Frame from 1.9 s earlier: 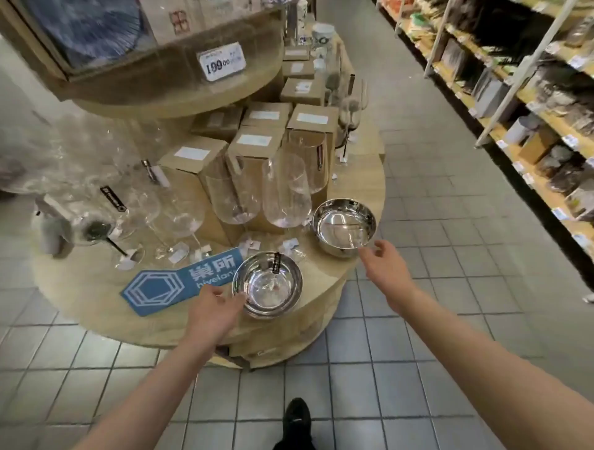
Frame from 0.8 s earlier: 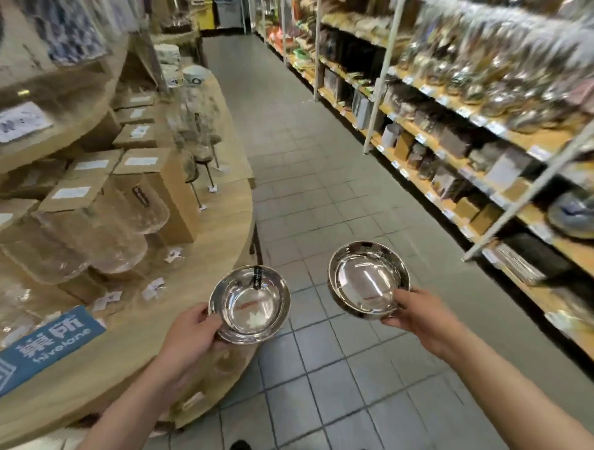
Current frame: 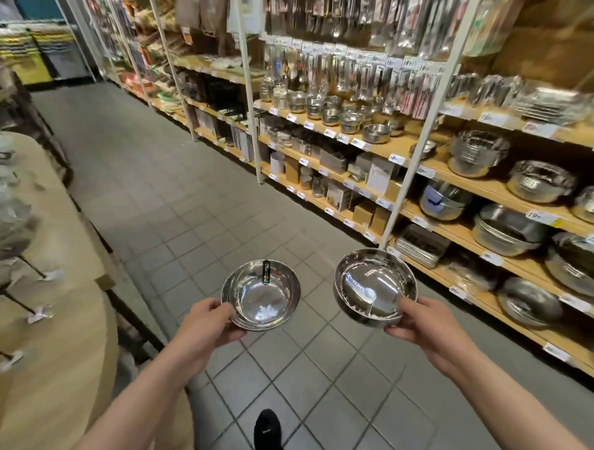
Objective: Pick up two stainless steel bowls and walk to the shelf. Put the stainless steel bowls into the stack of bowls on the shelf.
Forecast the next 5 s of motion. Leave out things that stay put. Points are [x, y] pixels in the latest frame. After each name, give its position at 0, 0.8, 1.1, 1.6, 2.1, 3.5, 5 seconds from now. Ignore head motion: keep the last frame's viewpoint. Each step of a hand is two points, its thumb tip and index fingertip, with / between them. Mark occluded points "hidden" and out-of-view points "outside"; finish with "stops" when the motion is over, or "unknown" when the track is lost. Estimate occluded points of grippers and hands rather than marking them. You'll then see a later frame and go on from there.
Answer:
wide-rimmed steel bowl with black label: [261, 294] [276, 176] [292, 140] [318, 127] [346, 117] [343, 106] [336, 108]
deep straight-sided steel bowl: [375, 286] [348, 189] [357, 159] [367, 145] [392, 135] [398, 137] [399, 139]
wide-rimmed polished steel bowl: [351, 121] [351, 121] [351, 121] [351, 121] [351, 121] [351, 121] [364, 112]
left hand: [232, 317]/[237, 314] [259, 183]/[260, 183] [278, 144]/[279, 143] [306, 130]/[307, 129] [335, 119]/[335, 119] [333, 108]/[334, 108] [326, 107]/[328, 109]
right hand: [389, 306]/[386, 306] [355, 202]/[352, 202] [360, 169]/[357, 170] [369, 151]/[369, 153] [390, 138]/[389, 142] [394, 139]/[391, 145] [363, 115]/[363, 116]

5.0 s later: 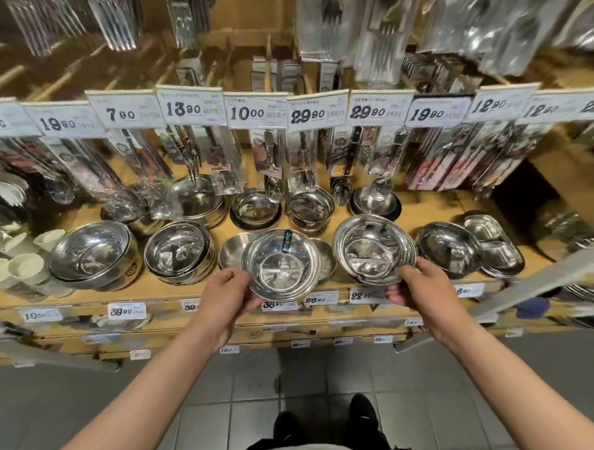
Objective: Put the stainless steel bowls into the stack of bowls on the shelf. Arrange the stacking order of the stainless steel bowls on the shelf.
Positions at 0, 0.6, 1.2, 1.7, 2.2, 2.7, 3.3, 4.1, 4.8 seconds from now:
wide-rimmed steel bowl with black label: [282, 265] [292, 310] [304, 295] [304, 294] [318, 276] [348, 269] [353, 267] hidden hidden
wide-rimmed polished steel bowl: [374, 250] [327, 261] [316, 277] [311, 275] [318, 262] [341, 262] [344, 262] [379, 257] [325, 267]
small brushed steel bowl with blue sticker: hidden hidden hidden hidden hidden hidden hidden [315, 255] [245, 276]
left hand: [252, 278]/[258, 279] [270, 272]/[278, 285] [271, 260]/[282, 269] [274, 292]/[284, 261] [284, 255]/[296, 257] [330, 284]/[318, 243] [327, 268]/[332, 252] [306, 270]/[310, 275] [241, 294]/[245, 289]
right hand: [397, 270]/[388, 267] [359, 269]/[349, 264] [343, 278]/[333, 271] [340, 279]/[330, 276] [346, 272]/[340, 274] [376, 261]/[374, 266] [375, 262]/[371, 247] [402, 265]/[399, 252] [347, 269]/[349, 260]

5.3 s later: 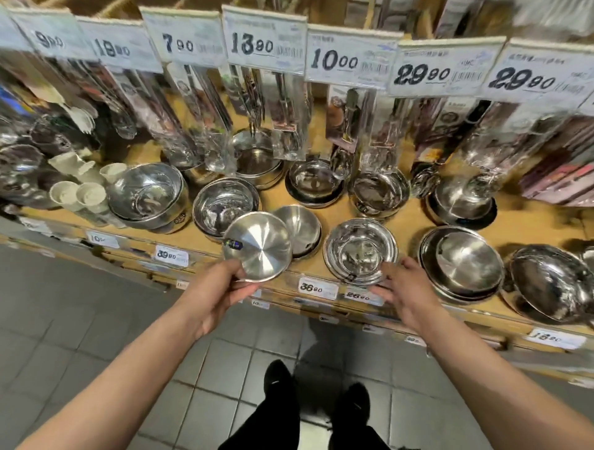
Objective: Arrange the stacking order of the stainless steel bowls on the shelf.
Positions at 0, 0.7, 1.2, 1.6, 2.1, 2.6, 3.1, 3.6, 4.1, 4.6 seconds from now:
wide-rimmed polished steel bowl: [360, 251] [375, 249] stops
small brushed steel bowl with blue sticker: [257, 247] [304, 238] [371, 252] [369, 240] [364, 243] [355, 243] [325, 247] [212, 248] [159, 247] [160, 252]
left hand: [246, 275]/[253, 266] [285, 260]/[290, 253] [346, 268]/[350, 267] [351, 256]/[348, 254] [341, 258]/[342, 253] [332, 256]/[331, 254] [308, 268]/[308, 265] [199, 271]/[201, 266] [144, 264]/[151, 263] [149, 268]/[149, 262]
right hand: [378, 265]/[381, 258] [414, 277]/[416, 269] [481, 319]/[476, 308] [488, 324]/[480, 312] [469, 316]/[462, 302] [472, 300]/[476, 281] [430, 283]/[426, 268] [314, 259]/[310, 248] [231, 235]/[236, 231] [227, 226]/[242, 226]

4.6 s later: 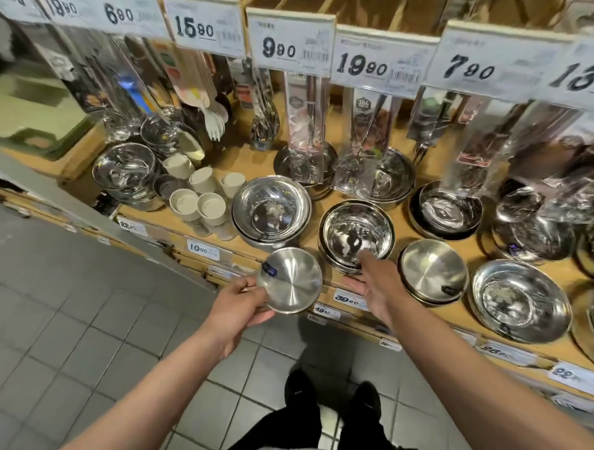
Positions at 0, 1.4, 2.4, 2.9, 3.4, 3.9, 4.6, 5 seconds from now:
small brushed steel bowl with blue sticker: [290, 280] [349, 253] [358, 252] stops
small polished steel bowl: [357, 234] [459, 269] [464, 288] [454, 257] [457, 249] [466, 234] [422, 212] [435, 233]
larger dark polished steel bowl: [356, 240] [445, 271] [458, 292] [448, 264] [452, 256] [463, 256] [518, 259] [592, 297]
wide-rimmed polished steel bowl: [355, 249] [436, 279] [455, 306] [444, 279] [449, 273] [466, 270] stops
left hand: [271, 294]/[269, 287] [331, 265]/[329, 262] [424, 287]/[440, 271] [421, 256]/[399, 234] [415, 247]/[391, 227] [419, 232]/[431, 229] [385, 230]/[394, 229] [399, 244]/[403, 243]
right hand: [353, 255]/[359, 254] [451, 308]/[453, 300] [503, 291]/[483, 285] [500, 265]/[476, 265] [500, 261]/[483, 270] [498, 266]/[495, 271] [556, 279]/[554, 291] outside

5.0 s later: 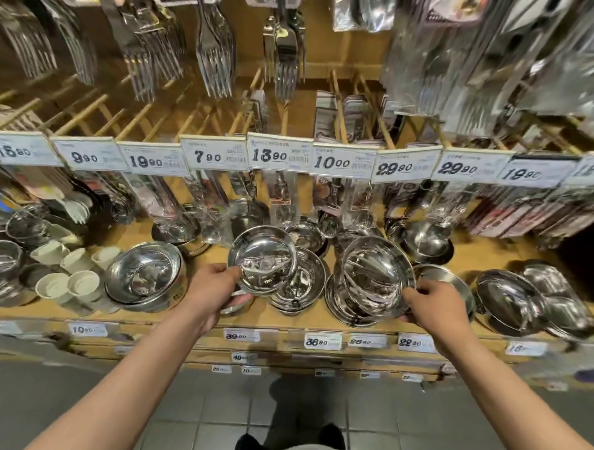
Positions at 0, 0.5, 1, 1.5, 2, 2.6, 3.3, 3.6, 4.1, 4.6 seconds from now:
small polished steel bowl: [263, 259] [287, 274] [296, 270] [356, 289] [361, 288] [364, 294] [237, 288] [218, 284] [227, 280] [228, 279]
larger dark polished steel bowl: [376, 277] [392, 291] [404, 296] [445, 303] [450, 304] [433, 294] [387, 278] [362, 281] [351, 292] [397, 303]
left hand: [244, 274]/[247, 273] [272, 284]/[268, 284] [277, 282]/[272, 277] [331, 296]/[331, 295] [346, 297]/[345, 308] [343, 302]/[343, 300] [213, 308]/[210, 307] [196, 304]/[194, 303] [207, 290]/[197, 291] [273, 293]/[273, 303]
right hand: [405, 293]/[405, 305] [427, 307]/[430, 322] [435, 316]/[434, 328] [473, 322]/[473, 336] [482, 326]/[488, 340] [463, 314]/[463, 323] [413, 294]/[413, 306] [392, 301]/[387, 308] [383, 310]/[380, 322] [432, 320]/[432, 335]

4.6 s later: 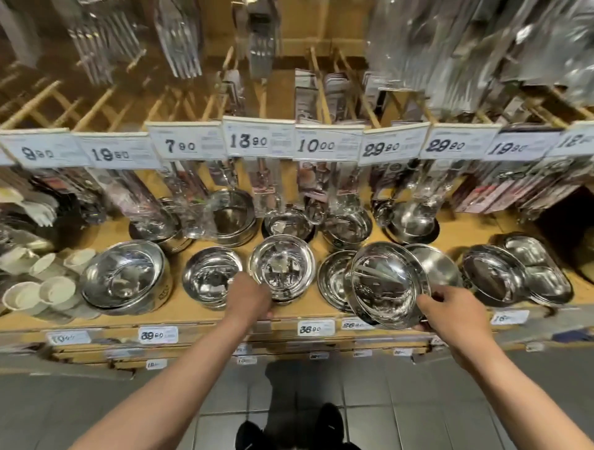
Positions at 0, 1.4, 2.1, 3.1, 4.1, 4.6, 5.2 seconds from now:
larger dark polished steel bowl: [387, 286] [420, 288] [373, 303] [284, 289] [287, 278] stops
wide-rimmed polished steel bowl: [281, 267] [347, 277] stops
small brushed steel bowl: hidden [287, 271] [272, 282] [157, 285] [190, 257] [136, 243] [112, 270]
small polished steel bowl: hidden [288, 278] [278, 288] [170, 292] [201, 269] [206, 257] [208, 265]
left hand: [262, 285]/[263, 295] [300, 284]/[304, 311] [266, 301]/[262, 298] [142, 306]/[149, 308] [178, 282]/[182, 284] [121, 269]/[127, 248] [96, 294]/[104, 270]
right hand: [422, 299]/[423, 314] [455, 302]/[454, 315] [410, 313]/[407, 324] [302, 302]/[305, 315] [221, 259]/[222, 252] [222, 261]/[221, 253] [230, 264]/[226, 277]

